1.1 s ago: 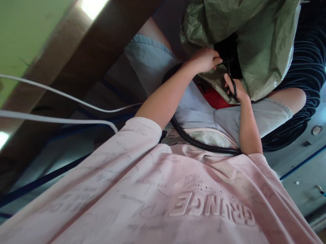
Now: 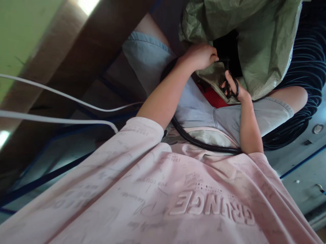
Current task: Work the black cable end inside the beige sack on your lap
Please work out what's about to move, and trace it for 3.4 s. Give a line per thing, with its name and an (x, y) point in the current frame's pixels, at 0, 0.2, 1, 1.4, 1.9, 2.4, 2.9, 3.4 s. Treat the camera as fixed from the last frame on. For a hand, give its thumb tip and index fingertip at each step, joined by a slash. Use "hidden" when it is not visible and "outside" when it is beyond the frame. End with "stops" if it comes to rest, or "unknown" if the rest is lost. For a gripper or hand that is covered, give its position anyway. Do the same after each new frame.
black-handled scissors: (230, 79) (229, 79) (231, 80) (230, 78) (231, 76) (231, 76) (237, 75) (232, 78)
thick black cable: (179, 129) (179, 129) (179, 128) (179, 129) (178, 128) (178, 128) (180, 118) (183, 127)
left hand: (216, 59)/(218, 60) (218, 60)/(217, 64) (220, 65)/(220, 67) (213, 58)/(218, 53) (215, 54)/(216, 47) (222, 65)/(226, 58) (216, 61)/(223, 49) (226, 68)/(229, 62)
right hand: (226, 69)/(222, 87) (225, 70)/(222, 88) (224, 74)/(226, 86) (222, 73)/(223, 85) (224, 71)/(224, 84) (223, 70)/(224, 84) (230, 63)/(226, 80) (225, 69)/(224, 83)

